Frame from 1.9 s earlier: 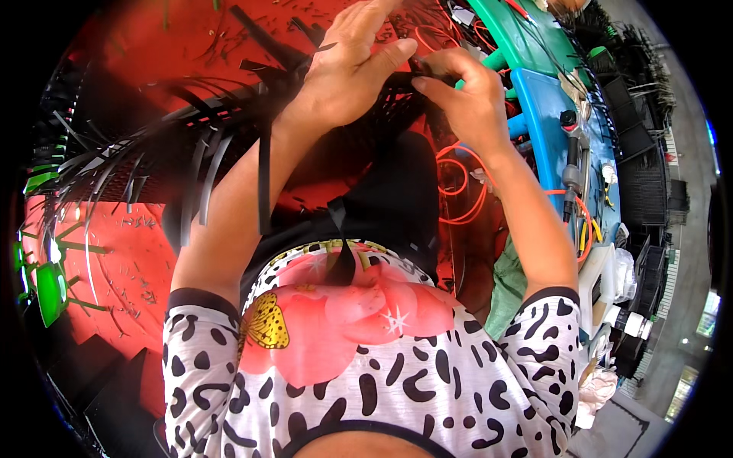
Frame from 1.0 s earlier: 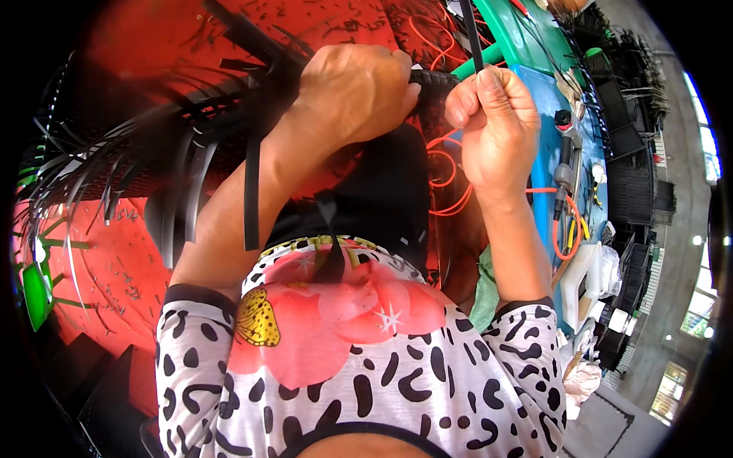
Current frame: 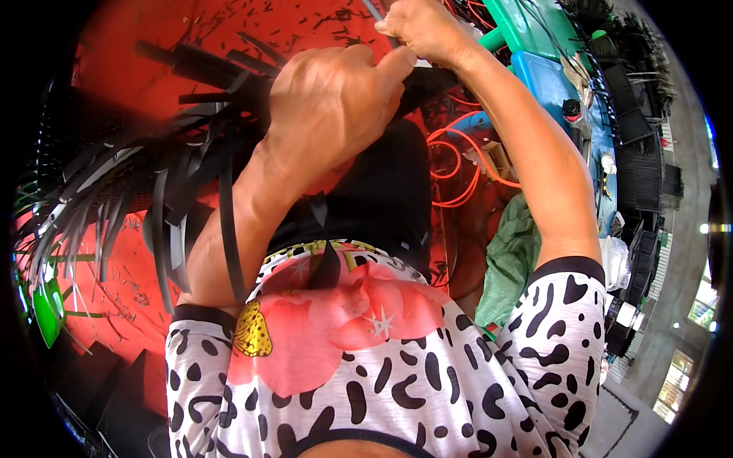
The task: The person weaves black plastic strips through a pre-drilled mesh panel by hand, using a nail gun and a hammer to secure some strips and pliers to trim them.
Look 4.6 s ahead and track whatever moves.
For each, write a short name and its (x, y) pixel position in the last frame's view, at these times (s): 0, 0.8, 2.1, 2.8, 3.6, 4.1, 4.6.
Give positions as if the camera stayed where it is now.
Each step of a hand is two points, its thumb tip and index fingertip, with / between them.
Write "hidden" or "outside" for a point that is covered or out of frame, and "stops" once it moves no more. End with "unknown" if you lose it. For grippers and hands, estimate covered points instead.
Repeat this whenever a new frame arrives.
black woven mesh panel: (200, 149) (207, 134) (213, 111) (194, 118) (189, 160) (192, 166) (202, 166)
black plastic strip: (380, 18) (393, 56) (387, 57) (415, 56) (465, 57) (463, 88) (396, 44)
left hand: (387, 83)/(388, 64) (373, 90)/(400, 59) (351, 106)/(384, 65) (362, 93)/(385, 55) (383, 84)/(392, 55) (381, 99)/(367, 83) (390, 94)/(374, 82)
right hand: (378, 24)/(389, 30) (395, 55)/(392, 50) (385, 73)/(360, 70) (385, 67)/(344, 47) (460, 61)/(451, 60) (473, 82)/(464, 94) (376, 10)/(376, 22)

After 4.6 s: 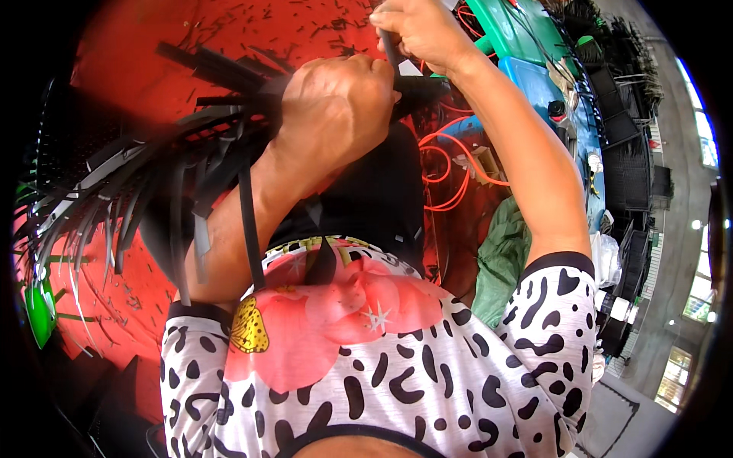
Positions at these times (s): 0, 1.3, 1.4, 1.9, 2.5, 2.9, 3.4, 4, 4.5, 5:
black woven mesh panel: (206, 155) (219, 111) (209, 128) (208, 138) (210, 142) (222, 137) (203, 147) (287, 140) (310, 134) (212, 125)
gray and red nail gun: (561, 126) (561, 145) (568, 145) (588, 93) (514, 98) (512, 100) (523, 106) (558, 144) (557, 128) (557, 128)
wooden-handled hammer: (564, 271) (564, 271) (564, 271) (564, 271) (564, 271) (564, 271) (564, 271) (564, 271) (564, 271) (578, 245)
black plastic strip: (391, 48) hidden hidden hidden (354, 62) (373, 67) (358, 53) hidden hidden hidden
left hand: (385, 92)/(371, 81) (363, 77)/(364, 57) (375, 77)/(372, 55) (381, 66)/(378, 50) (385, 71)/(396, 52) (400, 76)/(409, 59) (391, 74)/(399, 52) (354, 70)/(362, 46) (322, 68)/(333, 41) (345, 71)/(350, 43)
right hand: (373, 16)/(372, 27) (548, 140)/(553, 148) (555, 148)/(561, 156) (574, 151)/(568, 143) (520, 187)/(513, 180) (523, 178)/(512, 172) (522, 164)/(516, 166) (543, 142)/(561, 137) (583, 213)/(589, 209) (576, 225)/(575, 231)

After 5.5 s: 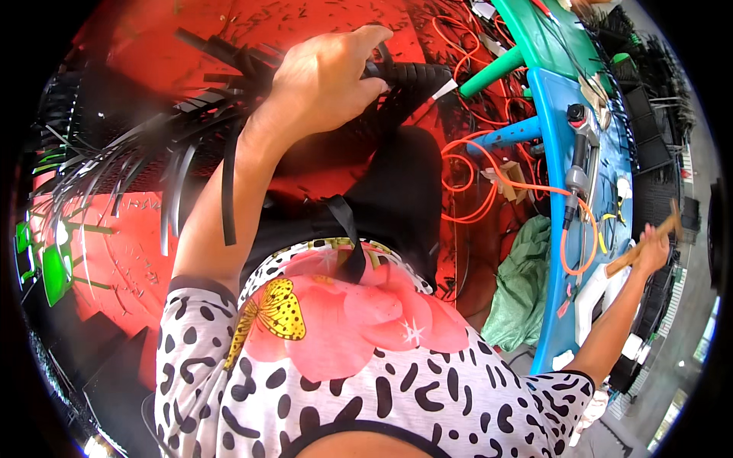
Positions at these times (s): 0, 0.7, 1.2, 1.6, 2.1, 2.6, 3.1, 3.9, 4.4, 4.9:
black woven mesh panel: (223, 143) (235, 136) (232, 135) (274, 142) (275, 133) (273, 130) (229, 131) stops
wooden-handled hammer: (647, 244) (431, 71) (452, 88) (594, 212) (581, 267) stops
yellow-handled pliers: (607, 227) (607, 227) (607, 227) (607, 227) (597, 223) (621, 219) (429, 47) (456, 38) (457, 72) (457, 68)
black plastic strip: (384, 52) (395, 45) (398, 44) (373, 32) (344, 20) hidden hidden (414, 15) (410, 32) (410, 33)
left hand: (376, 80)/(389, 34) (378, 52)/(384, 15) (373, 51)/(383, 16) (367, 48)/(372, 10) (328, 50)/outside (345, 58)/outside (403, 54)/(418, 13) (394, 59)/(415, 38) (380, 65)/(407, 42) (383, 67)/(409, 41)
right hand: (651, 228)/(657, 228) (507, 148)/(523, 105) (510, 153)/(528, 104) (581, 194)/(596, 185) (596, 239)/(598, 232) (618, 230)/(619, 228) (447, 103)/(455, 84) (435, 87)/outside (469, 107)/(483, 63) (472, 99)/(483, 60)

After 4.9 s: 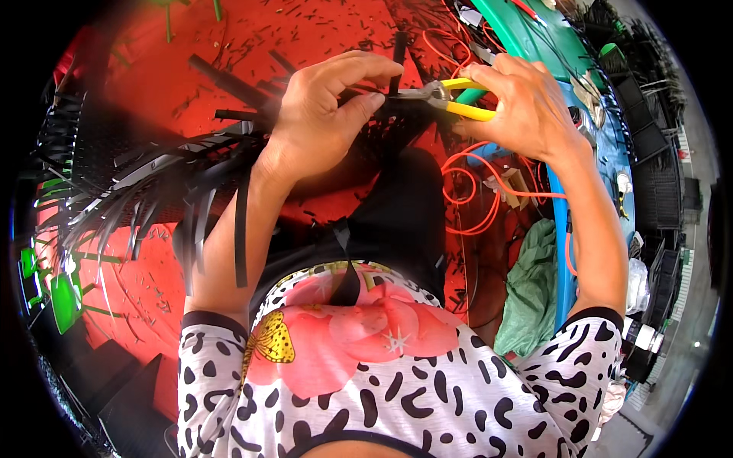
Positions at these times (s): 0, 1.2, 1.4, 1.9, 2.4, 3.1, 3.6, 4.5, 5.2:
black woven mesh panel: (229, 164) (234, 173) (234, 173) (230, 169) (207, 182) (222, 181) (226, 173) (223, 169) (214, 176)
yellow-handled pliers: (444, 96) (623, 213) (599, 253) stops
black plastic strip: hidden hidden hidden (449, 37) (489, 69) (441, 45) (400, 65) (391, 65) (388, 83)
left hand: (374, 97)/(397, 68) (413, 235)/(422, 224) (337, 215)/(340, 208) (430, 186)/(428, 174) (398, 119)/(383, 109) (408, 124)/(374, 98) (387, 112)/(365, 107) (378, 118)/(395, 88) (374, 126)/(395, 89)
right hand: (466, 118)/(473, 77) (617, 215)/(630, 222) (553, 131)/(558, 111) (408, 72)/(411, 41) (461, 85)/(435, 88) (443, 88)/(442, 123) (381, 23)/(412, 36) (401, 73)/(381, 69) (385, 95)/(362, 89)

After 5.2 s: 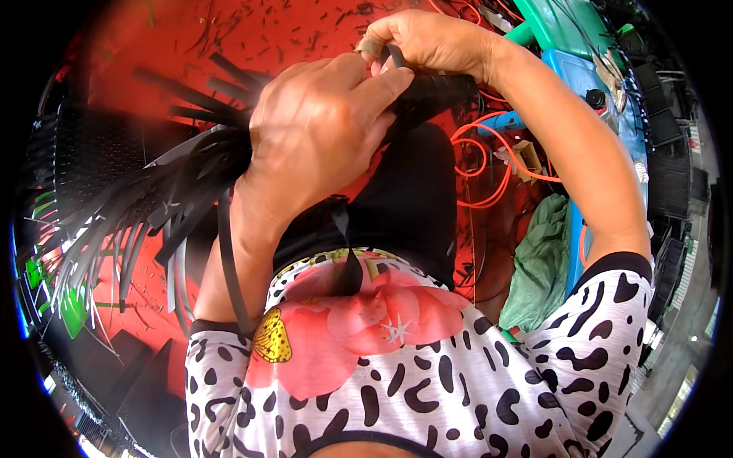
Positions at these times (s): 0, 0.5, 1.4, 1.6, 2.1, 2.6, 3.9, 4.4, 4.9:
black woven mesh panel: (200, 172) (201, 172) (214, 171) (214, 170) (213, 176) (213, 164) (205, 178) (216, 173) (215, 181)
gray and red nail gun: (600, 112) (600, 112) (600, 112) (600, 112) (600, 112) (600, 112) (605, 141) (638, 140) (569, 229)
black plastic strip: (395, 55) (398, 60) (470, 72) (464, 103) (403, 56) hidden hidden hidden hidden
left hand: (380, 112)/(406, 69) (377, 105)/(401, 67) (384, 93)/(385, 65) (383, 96)/(381, 71) (393, 102)/(376, 92) (393, 89)/(392, 66) (394, 88)/(390, 65) (379, 81)/(391, 50) (397, 80)/(413, 57)
right hand: (392, 69)/(364, 62) (406, 72)/(353, 54) (459, 64)/(464, 70) (454, 106)/(459, 108) outside/(371, 5) (362, 44)/(366, 50) (585, 136)/(599, 146) (617, 138)/(624, 144) (539, 276)/(536, 248)

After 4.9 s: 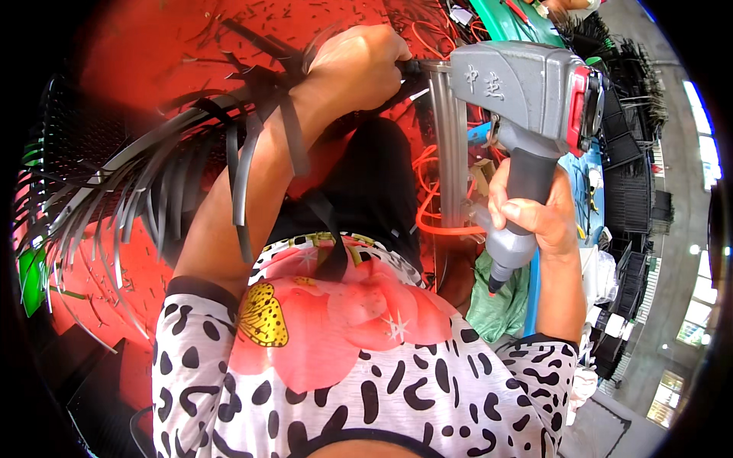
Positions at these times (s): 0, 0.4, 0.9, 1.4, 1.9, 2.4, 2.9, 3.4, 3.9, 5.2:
black woven mesh panel: (200, 149) (202, 154) (209, 159) (220, 143) (231, 116) (312, 116) (273, 107) (201, 136) (206, 133) (255, 96)
gray and red nail gun: (527, 137) (514, 130) (503, 129) (578, 142) (557, 146) (558, 131) stops
wooden-handled hammer: (560, 265) (560, 265) (560, 265) (560, 265) (559, 250) (559, 243) (584, 234) (512, 72) (562, 103) (575, 243)
black plastic strip: hidden hidden (319, 36) (393, 33) (380, 23) outside outside (385, 17) (388, 19) outside
left hand: (387, 66)/(400, 52) (391, 71)/(404, 61) (389, 67)/(393, 45) (388, 64)/(383, 18) (366, 58)/(362, 24) (333, 28)/outside (356, 32)/outside (358, 29)/outside (373, 28)/(371, 6) (346, 20)/outside
right hand: (510, 204)/(504, 192) (505, 201)/(502, 189) (494, 189)/(492, 186) (567, 145)/(567, 134) (543, 148)/(562, 137) (584, 206)/(590, 205) (578, 225)/(579, 232) (502, 117)/(520, 64) (542, 121)/(569, 80) (497, 149)/(501, 137)

